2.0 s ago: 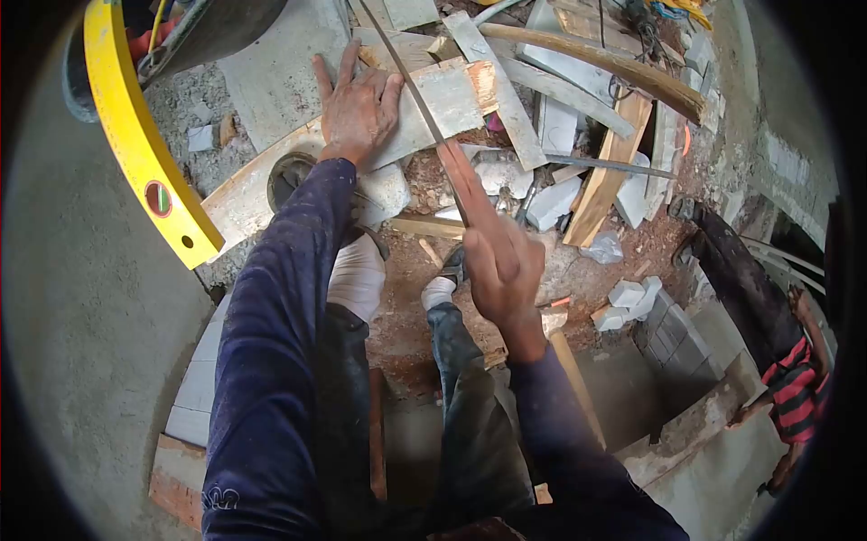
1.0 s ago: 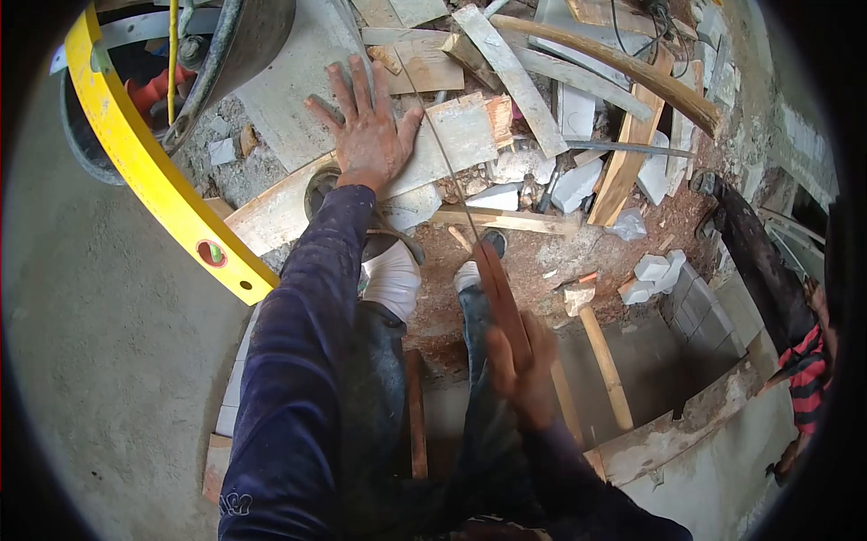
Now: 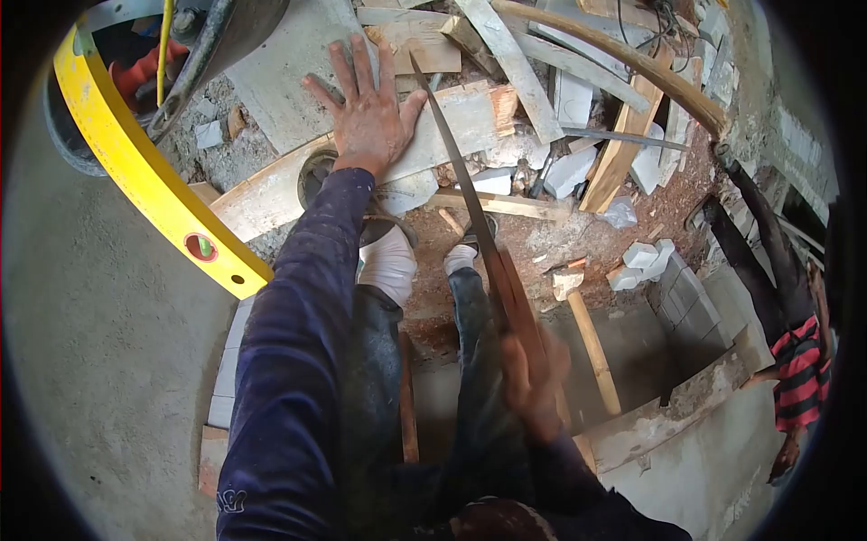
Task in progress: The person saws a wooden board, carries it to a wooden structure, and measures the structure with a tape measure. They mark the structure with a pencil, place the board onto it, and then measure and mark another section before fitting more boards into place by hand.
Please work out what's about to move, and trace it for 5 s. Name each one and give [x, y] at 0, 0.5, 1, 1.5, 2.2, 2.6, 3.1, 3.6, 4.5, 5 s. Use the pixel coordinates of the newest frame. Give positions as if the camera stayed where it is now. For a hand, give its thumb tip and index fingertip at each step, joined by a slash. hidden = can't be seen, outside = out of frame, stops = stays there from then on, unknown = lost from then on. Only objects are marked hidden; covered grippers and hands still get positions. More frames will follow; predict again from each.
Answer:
hand saw with wooden handle: [470, 196] [474, 199] [467, 189] [443, 145] [522, 220] [535, 101] [544, 109] stops
white-faced plywood board: [339, 157] [339, 160] [340, 163] [341, 166] [329, 172] [334, 173] [448, 313] [569, 292] [616, 483] [497, 535]
right hand: [503, 331]/[510, 307] [507, 331]/[509, 321] [498, 319]/[507, 305] [455, 240]/[467, 198] [533, 321]/[549, 281] [547, 209]/[567, 186] [476, 316]/[492, 268] [567, 310]/[560, 302] [612, 496]/[609, 476] outside/[499, 526]

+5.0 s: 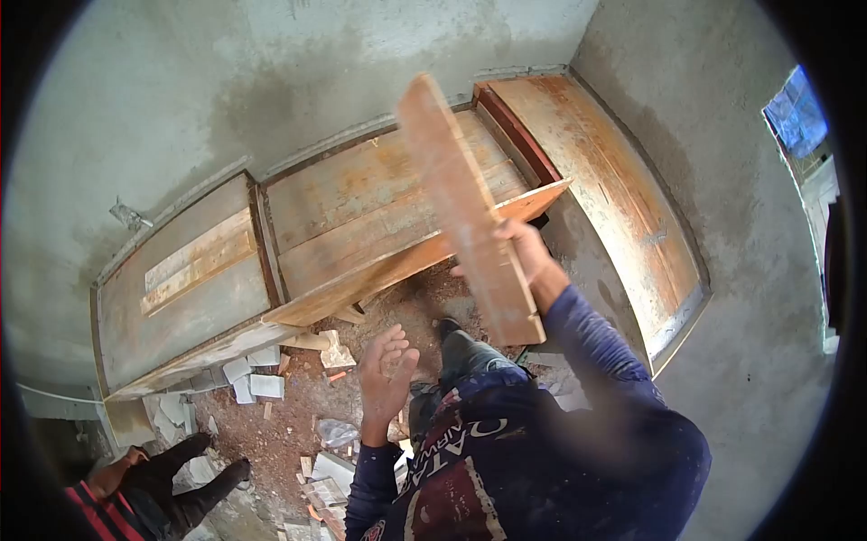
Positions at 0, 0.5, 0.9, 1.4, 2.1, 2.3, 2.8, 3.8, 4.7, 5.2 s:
white-faced plywood board: [470, 210] [494, 145] [444, 168] [434, 187] [434, 187] hidden hidden hidden hidden hidden
left hand: [415, 353]/[396, 328] [430, 290]/[427, 293] [448, 284]/[449, 279] [458, 307]/[460, 296] [462, 413]/[469, 415] [472, 416]/[477, 413] [515, 456]/[516, 454] [475, 412]/[478, 406] [488, 400]/[486, 393] [498, 406]/[500, 400]
right hand: [494, 228]/[457, 220] [502, 168]/[485, 131] [435, 192]/[412, 159] [525, 317]/[526, 298] [464, 326]/[454, 320] [472, 335]/[451, 327] [449, 370]/[431, 364] [450, 361]/[416, 363] [438, 391]/[423, 390] [433, 376]/[418, 381]

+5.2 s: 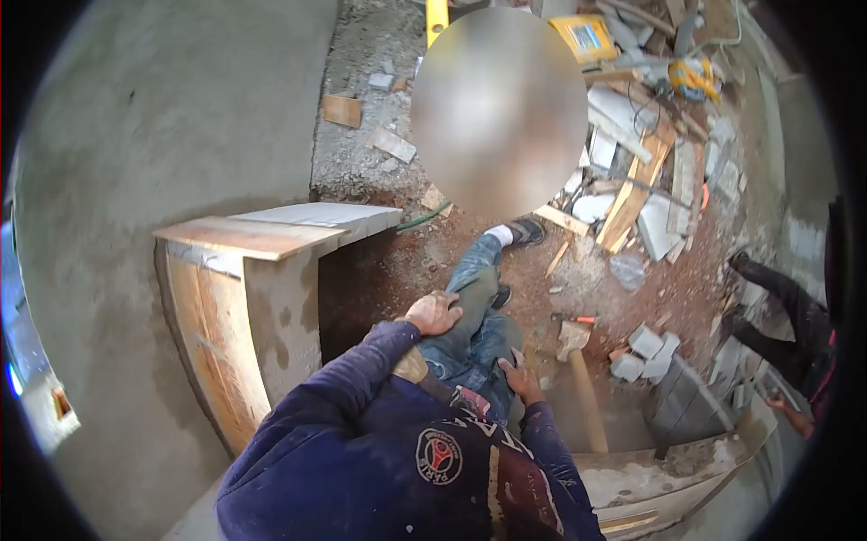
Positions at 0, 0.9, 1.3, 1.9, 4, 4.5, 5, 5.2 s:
short pale wooden batten: [557, 218] [557, 218] [557, 218] [557, 218] [542, 221] [546, 153] [514, 80] [500, 87]
pink and teal tape measure: hidden hidden hidden hidden [607, 237] [564, 249] [552, 222] [548, 267]
left hand: [460, 311]/[454, 297] [398, 308]/[402, 294] [425, 269]/[425, 263] [444, 315]/[437, 310] [515, 207]/[521, 195] [508, 172]/[506, 152] [482, 106]/[479, 83] [468, 178]/[469, 153]
right hand: [499, 362]/[517, 349] [521, 314]/[532, 301] [556, 343]/[560, 341] [570, 175]/[570, 185] [602, 238]/[608, 233] [568, 237]/[568, 241] [552, 209]/[555, 212] [546, 251]/[548, 255]

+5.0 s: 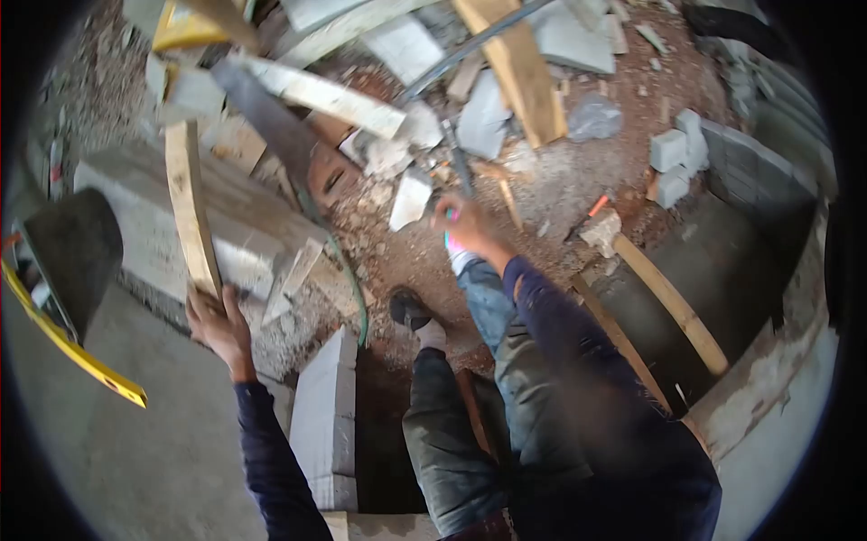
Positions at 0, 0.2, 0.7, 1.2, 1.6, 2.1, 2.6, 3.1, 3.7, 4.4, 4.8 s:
short pale wooden batten: [195, 216] [202, 249] [202, 249] hidden hidden hidden hidden hidden hidden hidden hidden
pink and teal tape measure: [452, 233] [505, 301] [577, 497] outside outside outside outside outside outside outside outside
left hand: [227, 293]/[190, 286] [322, 377]/[288, 361] [516, 532]/[487, 519] outside outside outside outside outside outside outside outside
right hand: [435, 222]/[442, 212] [483, 295]/[490, 282] [608, 495]/[597, 474] outside/[623, 530] outside outside outside outside [558, 519]/[560, 517] [550, 509]/[553, 508] [550, 512]/[552, 510]

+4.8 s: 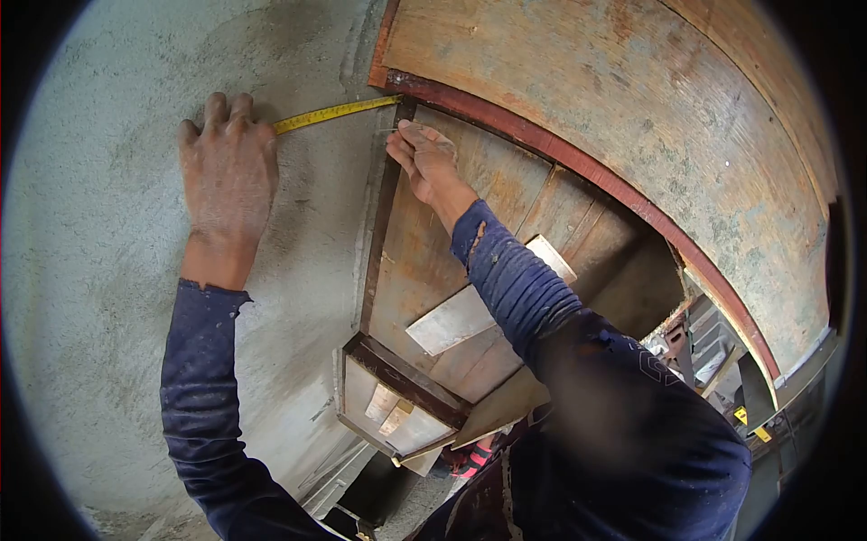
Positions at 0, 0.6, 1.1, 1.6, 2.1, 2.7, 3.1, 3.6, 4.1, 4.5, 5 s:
pink and teal tape measure: [244, 138] [244, 131] [239, 130] [240, 129] [237, 129] [239, 265] [231, 290] [232, 288] [231, 288] [258, 336] [405, 361]
small thin pencil: [396, 130] [390, 108] [388, 104] [385, 105] [384, 105] [378, 118] [385, 99] [386, 102] [379, 124] [414, 217] [752, 380]
left hand: [253, 139]/[251, 133] [257, 126]/[252, 125] [255, 123]/[252, 120] [251, 125]/[252, 115] [243, 123]/[248, 112] [245, 264]/[244, 258] [239, 290]/[234, 285] [244, 289]/[238, 286] [240, 291]/[234, 282] [271, 337]/[267, 329] [416, 370]/[412, 355]
right hand: [404, 125]/[404, 129] [399, 107]/[391, 112] [397, 109]/[393, 104] [399, 107]/[389, 100] [396, 107]/[390, 101] [386, 125]/[383, 120] [395, 107]/[389, 101] [396, 106]/[390, 101] [391, 122]/[385, 117] [437, 224]/[437, 212] [758, 385]/[751, 379]

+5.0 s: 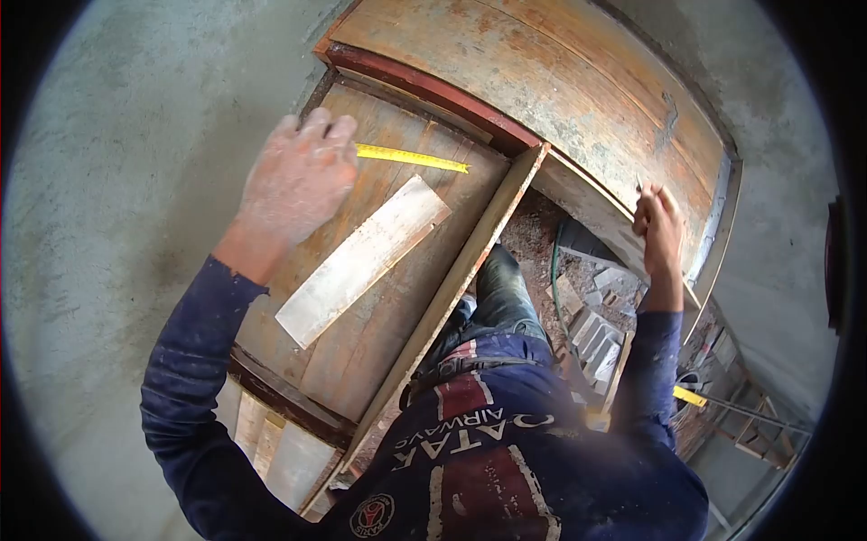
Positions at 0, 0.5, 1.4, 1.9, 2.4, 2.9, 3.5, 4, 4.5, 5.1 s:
pink and teal tape measure: [322, 149] [382, 98] [393, 216] [469, 196] [537, 165] [572, 141] [603, 118] [600, 130] [592, 131] [578, 149]
small thin pencil: [639, 188] [563, 101] hidden hidden hidden hidden hidden hidden hidden hidden
left hand: [330, 160]/[329, 147] [416, 127]/[411, 119] [405, 211]/[394, 208] [458, 182]/[446, 184] [525, 138]/[526, 141] [476, 168]/[474, 163] [498, 154]/[501, 150] [499, 159]/[501, 158] [507, 160]/[507, 159] [504, 159]/[509, 157]
right hand: [646, 186]/[639, 191] [572, 103]/[568, 107] [512, 91]/[501, 91] [479, 197]/[465, 168] [529, 172]/[522, 144] [547, 122]/[561, 122] [563, 101]/[580, 101] [563, 118]/[580, 117] [558, 114]/[579, 119] [542, 135]/[563, 131]

